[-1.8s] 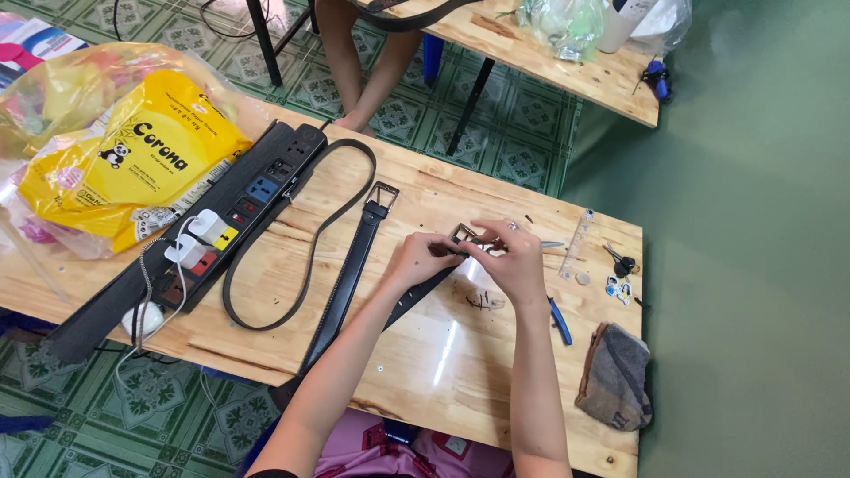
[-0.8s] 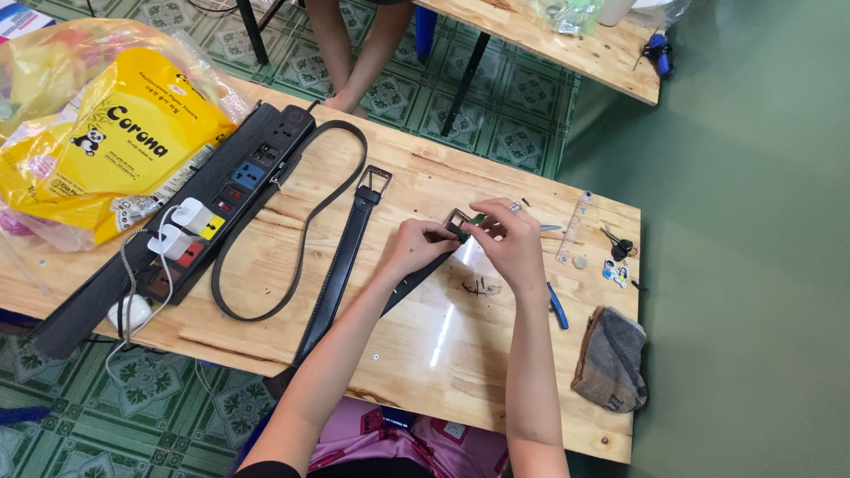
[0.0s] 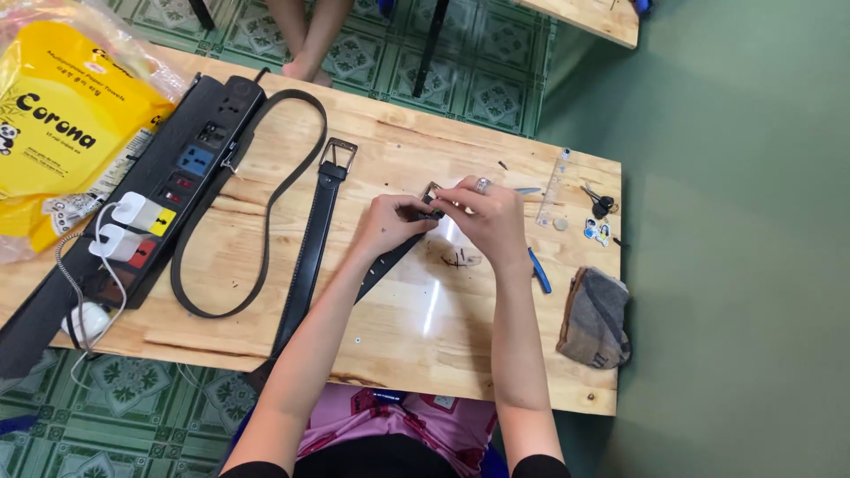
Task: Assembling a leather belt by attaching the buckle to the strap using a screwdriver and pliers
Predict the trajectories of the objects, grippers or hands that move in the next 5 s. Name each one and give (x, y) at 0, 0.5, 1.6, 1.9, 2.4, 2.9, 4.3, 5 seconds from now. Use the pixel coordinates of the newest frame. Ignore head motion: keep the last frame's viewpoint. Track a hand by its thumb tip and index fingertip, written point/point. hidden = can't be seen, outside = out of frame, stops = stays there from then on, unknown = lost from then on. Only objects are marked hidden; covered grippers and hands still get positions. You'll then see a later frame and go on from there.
right hand: (436, 197)/(438, 196) (440, 199)/(436, 202) (435, 207)/(439, 198) (431, 207)/(431, 194) (437, 204)/(434, 206) (432, 206)/(427, 204) (426, 204)/(424, 199) (419, 199)/(425, 191)

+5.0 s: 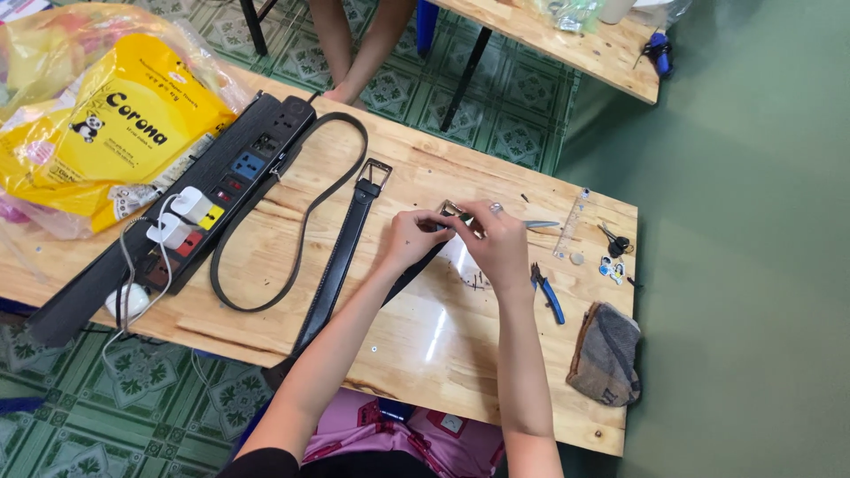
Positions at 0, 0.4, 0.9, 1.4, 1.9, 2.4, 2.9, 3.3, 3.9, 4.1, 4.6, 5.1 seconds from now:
black leather belt with punched holes and metal buckle: (416, 267) (417, 267) (415, 267) (415, 266) (414, 268) (414, 270) (415, 268) (412, 269) (412, 269) (413, 270) (408, 274) (405, 286)
small green-handled screwdriver: (469, 222) (468, 227) (463, 228) (464, 223) (466, 224) (471, 224) (475, 220) (470, 222) (466, 226) (463, 225) (464, 253) (551, 360)
left hand: (455, 234)/(452, 220) (455, 237)/(451, 225) (456, 235)/(453, 221) (454, 234)/(453, 221) (457, 237)/(454, 225) (457, 238)/(454, 227) (459, 241)/(455, 222) (458, 241)/(454, 223) (457, 242)/(453, 224) (451, 243)/(449, 224) (451, 245)/(449, 227) (451, 260)/(450, 242)
right hand: (451, 216)/(458, 209) (463, 216)/(449, 209) (462, 225)/(448, 215) (452, 220)/(452, 214) (464, 216)/(455, 207) (467, 216)/(460, 209) (471, 214)/(470, 207) (467, 216)/(462, 213) (462, 220)/(456, 219) (453, 218)/(449, 217) (467, 257)/(458, 253) (550, 362)/(550, 357)

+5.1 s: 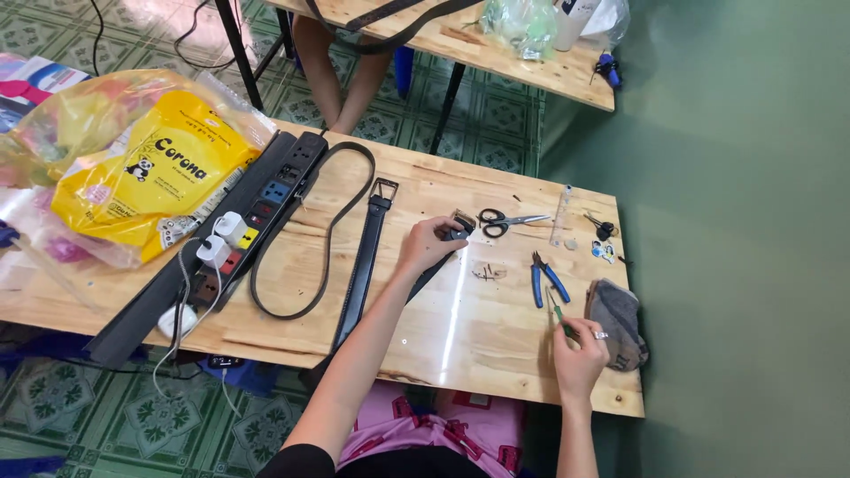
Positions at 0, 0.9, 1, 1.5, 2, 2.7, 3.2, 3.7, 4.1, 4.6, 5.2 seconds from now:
black leather belt with punched holes and metal buckle: (428, 274) (433, 265) (431, 269) (430, 270) (442, 268) (452, 261) stops
small green-handled screwdriver: (564, 323) (553, 294) stops
left hand: (466, 245)/(462, 231) (468, 241)/(462, 225) (469, 244)/(466, 227) (468, 241)/(464, 231) (483, 245)/(474, 207) (476, 231)/(473, 219) (479, 233)/(477, 221) (482, 232)/(480, 222) (486, 245)/(481, 227) stops

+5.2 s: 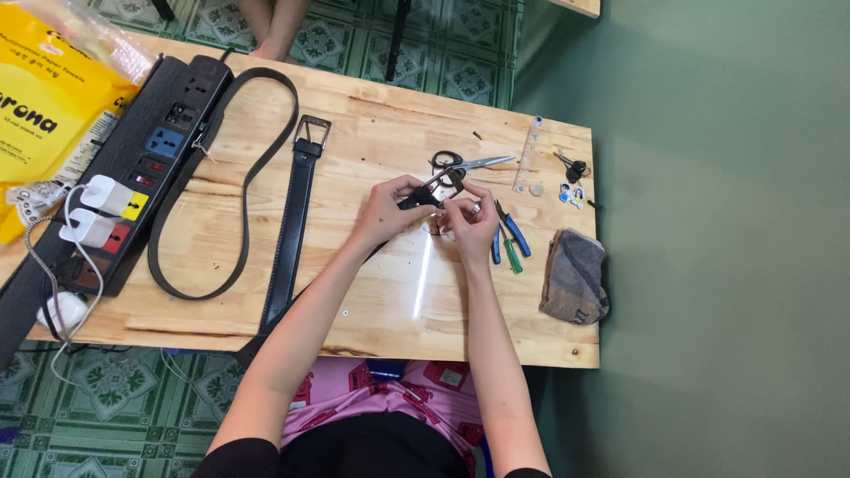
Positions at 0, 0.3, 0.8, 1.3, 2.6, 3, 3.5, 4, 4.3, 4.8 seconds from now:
black leather belt with punched holes and metal buckle: (402, 219) (404, 217) (409, 221) (412, 219) (418, 230) (416, 229) (418, 227) (411, 222) stops
left hand: (432, 207)/(432, 187) (436, 208)/(433, 187) (425, 186)/(432, 184) (422, 183)/(432, 185) (440, 215)/(446, 211) (436, 211)/(442, 205) (438, 206)/(445, 204) (446, 226)/(447, 210) (443, 224)/(441, 216) (443, 222)/(440, 216)
right hand: (448, 201)/(463, 184) (445, 199)/(462, 181) (457, 194)/(466, 173) (458, 193)/(468, 175) (467, 195)/(459, 201) (464, 195)/(455, 202) (458, 196)/(451, 205) (464, 190)/(455, 198) (464, 187)/(456, 193) (458, 186)/(452, 193)

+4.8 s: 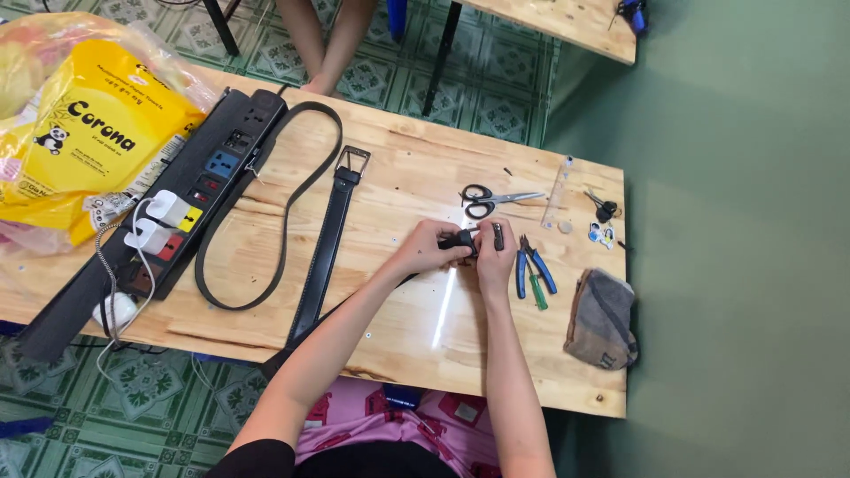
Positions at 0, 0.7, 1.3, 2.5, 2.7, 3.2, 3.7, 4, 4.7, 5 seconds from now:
black leather belt with punched holes and metal buckle: (438, 252) (417, 261) (413, 261) (365, 232) (349, 249) (345, 245) (346, 250) (342, 257) stops
left hand: (469, 253)/(467, 247) (459, 228)/(460, 224) (446, 221)/(461, 204) (388, 177)/(391, 155) (394, 201)/(396, 169) (370, 188)/(363, 156) (380, 199)/(376, 163) (378, 200)/(363, 158) (374, 196)/(377, 174) (376, 196)/(378, 175)
right hand: (487, 219)/(480, 226) (469, 233)/(496, 207) (459, 241)/(491, 210) (429, 252)/(430, 251) (452, 245)/(444, 245) (473, 237)/(460, 232) (427, 263)/(424, 272) (441, 272)/(441, 280) (434, 221)/(439, 231) (410, 255)/(406, 259)

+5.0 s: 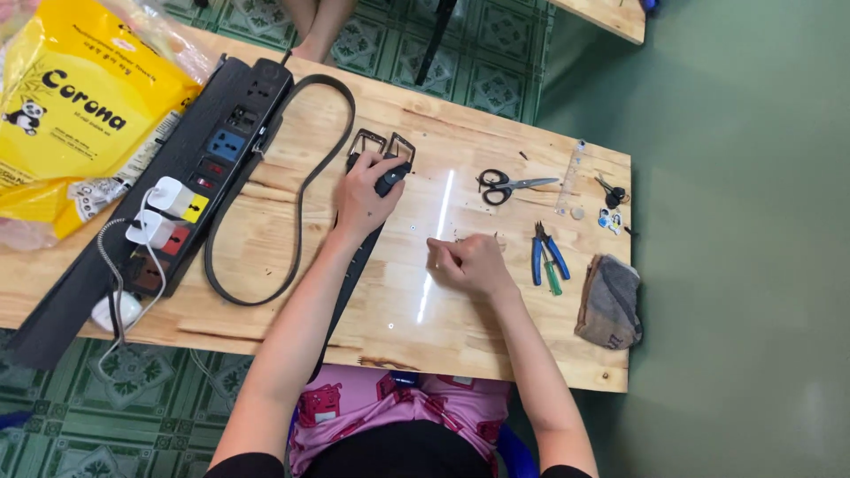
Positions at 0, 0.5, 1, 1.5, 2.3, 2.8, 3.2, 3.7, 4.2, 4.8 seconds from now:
black leather belt with punched holes and metal buckle: (364, 250) (368, 248) (367, 247) (366, 251) (379, 254) (382, 250) (385, 251) (376, 241) (384, 237) (384, 243)
left hand: (400, 183)/(404, 162) (400, 182)/(405, 160) (402, 185)/(407, 160) (402, 185)/(409, 160) (415, 197)/(408, 157) (399, 193)/(410, 159) (406, 198)/(418, 168) (401, 182)/(386, 152) (415, 192)/(405, 165) (416, 194)/(413, 173)
right hand: (441, 248)/(433, 251) (491, 218)/(452, 213) (513, 219)/(463, 235) (469, 230)/(459, 234) (410, 210)/(420, 222) (418, 201)/(426, 188) (423, 197)/(422, 193) (426, 199)/(437, 187) (432, 196)/(432, 193) (426, 198)/(425, 196)

